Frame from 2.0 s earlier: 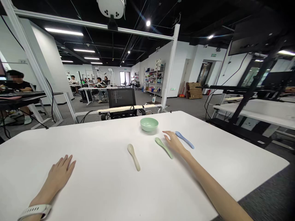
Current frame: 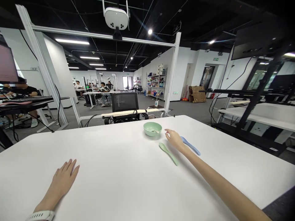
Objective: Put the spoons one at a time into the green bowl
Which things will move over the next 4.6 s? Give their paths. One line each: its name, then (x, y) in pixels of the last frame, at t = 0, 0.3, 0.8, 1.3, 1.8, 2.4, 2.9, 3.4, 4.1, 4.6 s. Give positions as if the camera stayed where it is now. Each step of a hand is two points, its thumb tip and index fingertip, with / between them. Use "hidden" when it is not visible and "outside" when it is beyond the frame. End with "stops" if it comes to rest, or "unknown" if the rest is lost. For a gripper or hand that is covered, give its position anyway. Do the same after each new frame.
beige spoon: (154, 131) (154, 131) (154, 131) (154, 130) (151, 129) (168, 142) (145, 155) (150, 153) (165, 152) (165, 152)
green spoon: (169, 153) (169, 153) (169, 153) (169, 153) (169, 153) (167, 154) (146, 162) (145, 162) (141, 164) (141, 163)
left hand: (76, 167)/(74, 161) (76, 168)/(74, 161) (76, 168)/(74, 161) (76, 167)/(74, 161) (77, 167)/(74, 161) (83, 162)/(85, 155) (141, 170)/(138, 155) (151, 177)/(142, 154) (147, 177)/(144, 160) (147, 175)/(145, 158)
right hand: (167, 133)/(164, 130) (170, 145)/(166, 142) (170, 145)/(166, 142) (156, 126)/(154, 127) (152, 127)/(152, 126) (164, 147)/(167, 147) (146, 161)/(148, 159) (150, 153)/(151, 153) (166, 152)/(167, 154) (165, 152)/(167, 153)

